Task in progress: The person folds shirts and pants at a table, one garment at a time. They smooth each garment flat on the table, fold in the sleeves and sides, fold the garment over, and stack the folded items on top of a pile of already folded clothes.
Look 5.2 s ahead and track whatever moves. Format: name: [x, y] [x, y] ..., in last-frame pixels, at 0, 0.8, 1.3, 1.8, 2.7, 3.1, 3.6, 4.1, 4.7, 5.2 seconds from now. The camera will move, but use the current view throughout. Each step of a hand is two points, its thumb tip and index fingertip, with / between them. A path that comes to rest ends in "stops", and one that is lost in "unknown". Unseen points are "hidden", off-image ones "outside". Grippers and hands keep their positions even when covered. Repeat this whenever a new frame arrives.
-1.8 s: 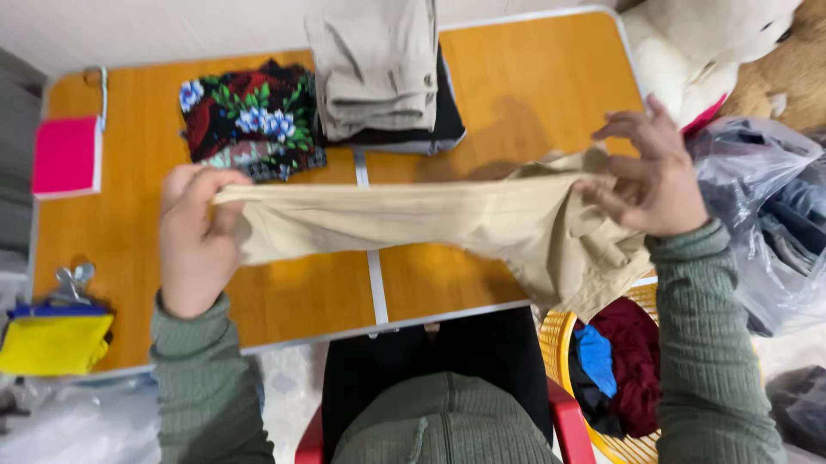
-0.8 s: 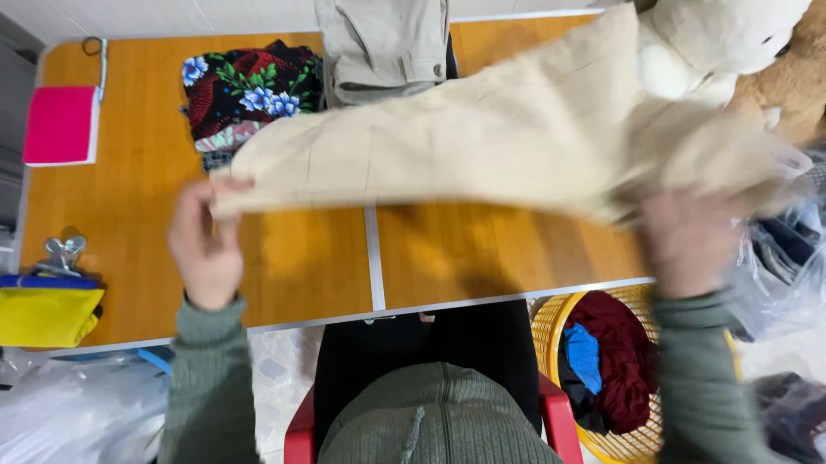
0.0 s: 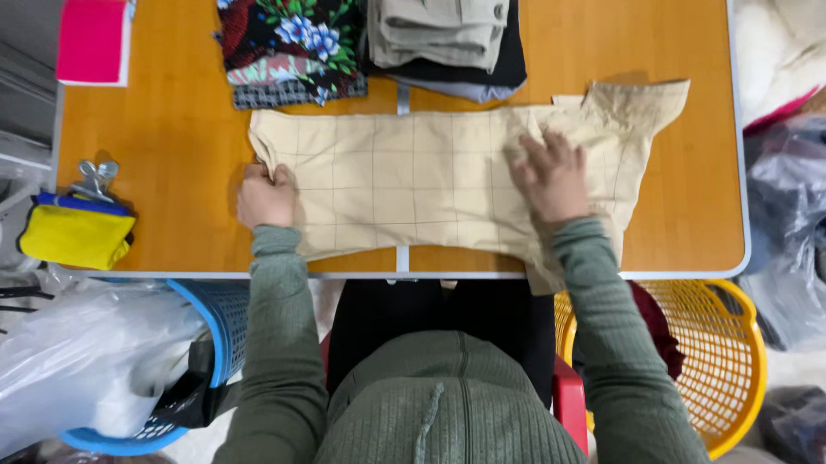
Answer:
beige checked shirt: [445, 180] [436, 186] [422, 172] [426, 172] [426, 169] [428, 168] [430, 167] [429, 173] [435, 175] [426, 176]
left hand: [283, 171]/[268, 179] [370, 184]/[359, 147] [545, 221]/[563, 177] [502, 301]/[520, 259] [528, 234]/[552, 213] [530, 228]/[548, 207] [521, 244]/[557, 206] [527, 282]/[531, 266] [527, 248]/[532, 228] [525, 245]/[535, 197]
right hand: [525, 165]/[527, 141] [574, 274]/[611, 268] [538, 296]/[544, 312] [567, 282]/[550, 298] [560, 268]/[572, 271] [566, 308]/[575, 311] [612, 293]/[617, 292] [603, 271]/[589, 286] [560, 201]/[563, 187] [568, 200]/[581, 183]

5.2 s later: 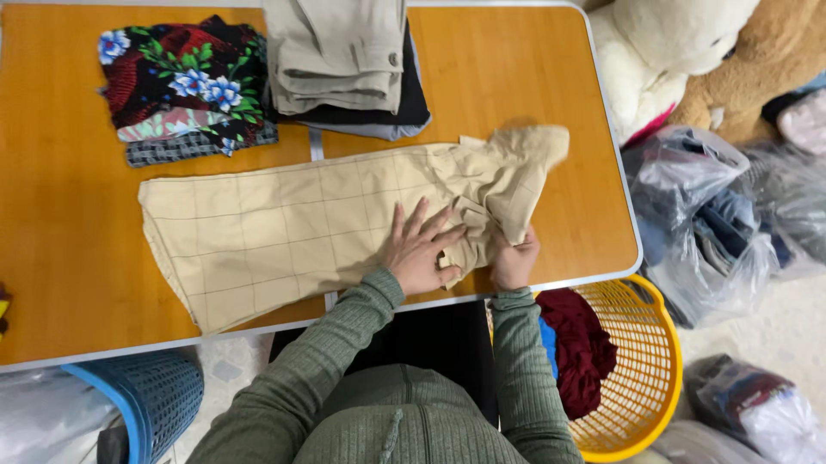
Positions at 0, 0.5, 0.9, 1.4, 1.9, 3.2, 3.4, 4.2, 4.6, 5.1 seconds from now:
beige checked shirt: [355, 219] [309, 229] [307, 237] [355, 235] [305, 244] [311, 276] [322, 282] [207, 101] [189, 103] hidden
left hand: [459, 274]/[462, 227] [301, 213]/[298, 207] [299, 215]/[273, 194] [369, 223]/[369, 202] [255, 224]/[253, 217] [297, 307]/[230, 307] [301, 321]/[264, 311] [168, 59]/[99, 8] [248, 118]/[215, 81] [527, 384]/[534, 377]
right hand: [491, 227]/[500, 209] [376, 303]/[362, 269] [424, 265]/[449, 257] [463, 237]/[473, 219] [279, 328]/[285, 278] [349, 221]/[364, 183] [341, 239]/[352, 203] [268, 130]/[300, 62] [296, 246]/[304, 187] [538, 360]/[541, 352]

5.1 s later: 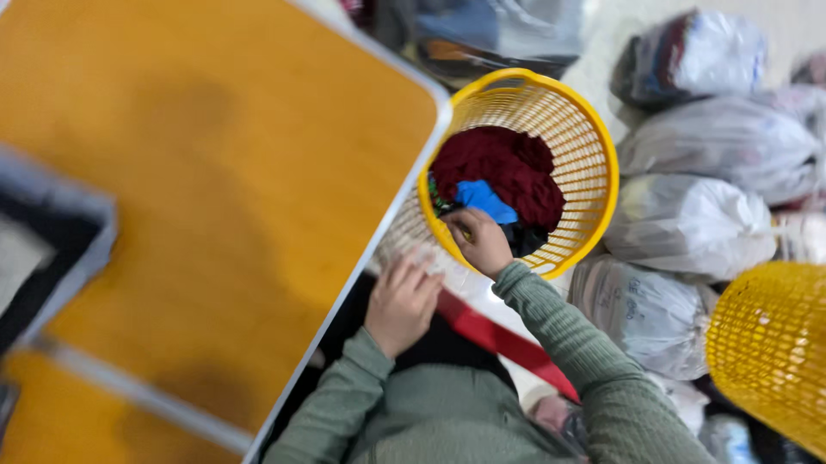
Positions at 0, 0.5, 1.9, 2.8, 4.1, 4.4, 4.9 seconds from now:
maroon long-sleeved shirt: [503, 168] [500, 177] [183, 133] [215, 298] [169, 368] [240, 294] [137, 388]
left hand: [436, 290]/[437, 277] [410, 293]/[408, 281] outside outside/[196, 461] [295, 210]/[292, 205] [173, 295]/[167, 297] [124, 316]/[112, 274]
right hand: [453, 233]/[449, 224] [494, 221]/[504, 210] outside [395, 118]/[376, 116] [186, 331]/[189, 325] [271, 81]/[286, 93] [215, 279]/[213, 259]

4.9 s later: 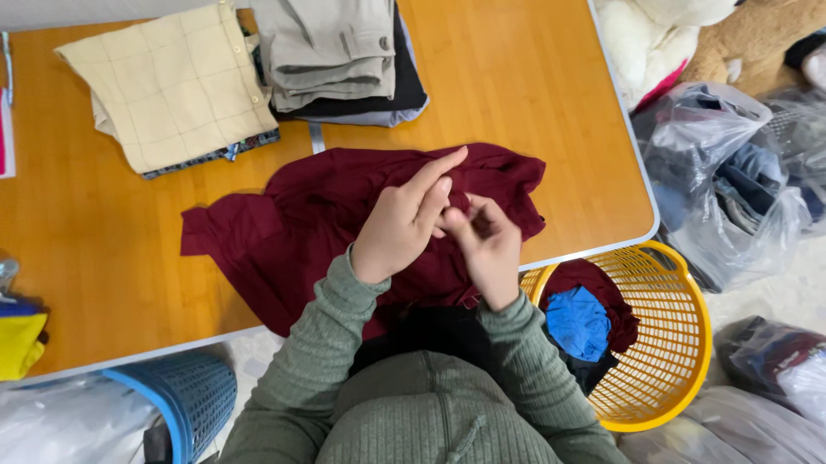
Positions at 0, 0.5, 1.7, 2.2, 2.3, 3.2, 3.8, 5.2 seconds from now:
maroon long-sleeved shirt: [355, 226] [358, 233] [389, 240] [391, 245] [399, 250] [374, 231] [370, 232] [380, 206]
left hand: [443, 188]/[454, 162] [447, 219]/[441, 208] [368, 156]/[375, 170] [396, 181]/[392, 176] [408, 196]/[402, 192] [230, 154]/[249, 154] [251, 222]/[235, 220] [337, 122]/[328, 109]
right hand: [455, 213]/[461, 201] [512, 208]/[498, 214] [481, 201]/[487, 182] [454, 205]/[454, 210] [453, 200]/[459, 213] [505, 199]/[507, 193] [409, 204]/[416, 173] [489, 93]/[501, 91]

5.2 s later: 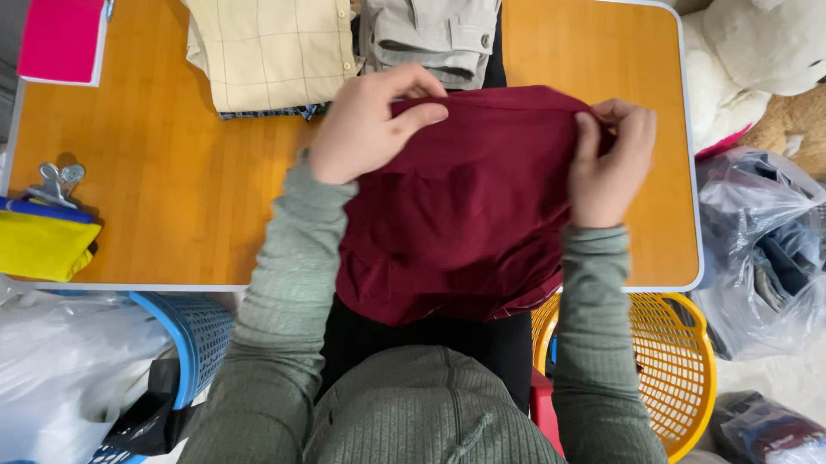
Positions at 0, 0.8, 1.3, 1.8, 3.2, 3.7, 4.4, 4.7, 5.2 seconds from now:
maroon long-sleeved shirt: [458, 200] [454, 246] [434, 218] [511, 200] [493, 192] [479, 210] [481, 212] [500, 214] [491, 202]
left hand: [447, 109]/[441, 94] [367, 221]/[358, 201] [184, 128]/[176, 114] [400, 153]/[406, 139] [366, 204]/[363, 186] [362, 192]/[354, 183] [430, 277]/[439, 278] [442, 296]/[437, 297] [406, 297]/[392, 286]
right hand: [591, 115]/[606, 116] [538, 216]/[538, 202] [538, 158]/[540, 148] unknown

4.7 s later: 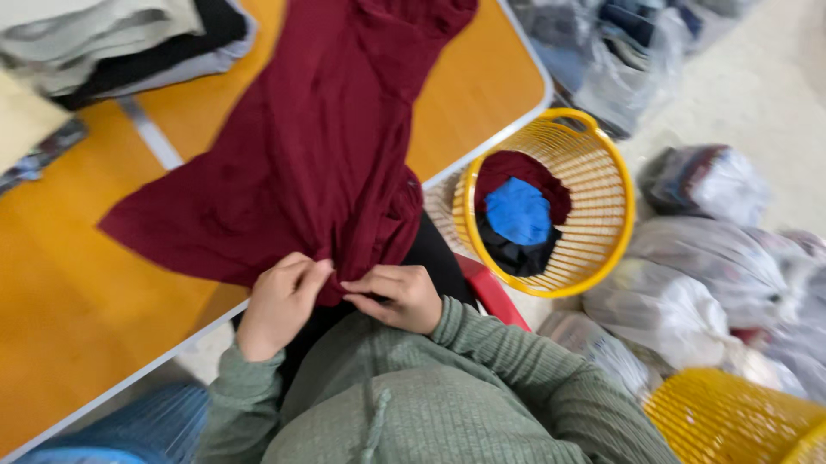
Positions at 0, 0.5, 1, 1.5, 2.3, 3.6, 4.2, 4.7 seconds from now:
maroon long-sleeved shirt: [329, 148] [304, 143] [242, 164] [270, 159] [266, 177] [290, 77] [329, 155] [322, 156]
left hand: [327, 267]/[327, 268] [280, 299]/[260, 296] [22, 303]/outside [93, 307]/[71, 309] [108, 329]/[81, 330] outside [53, 211]/[76, 202] [248, 269]/[206, 220]
right hand: [355, 302]/[351, 287] [358, 178]/[350, 164] outside [480, 127]/[480, 91] [377, 68]/[393, 59] outside [556, 26]/outside [381, 232]/[374, 212]

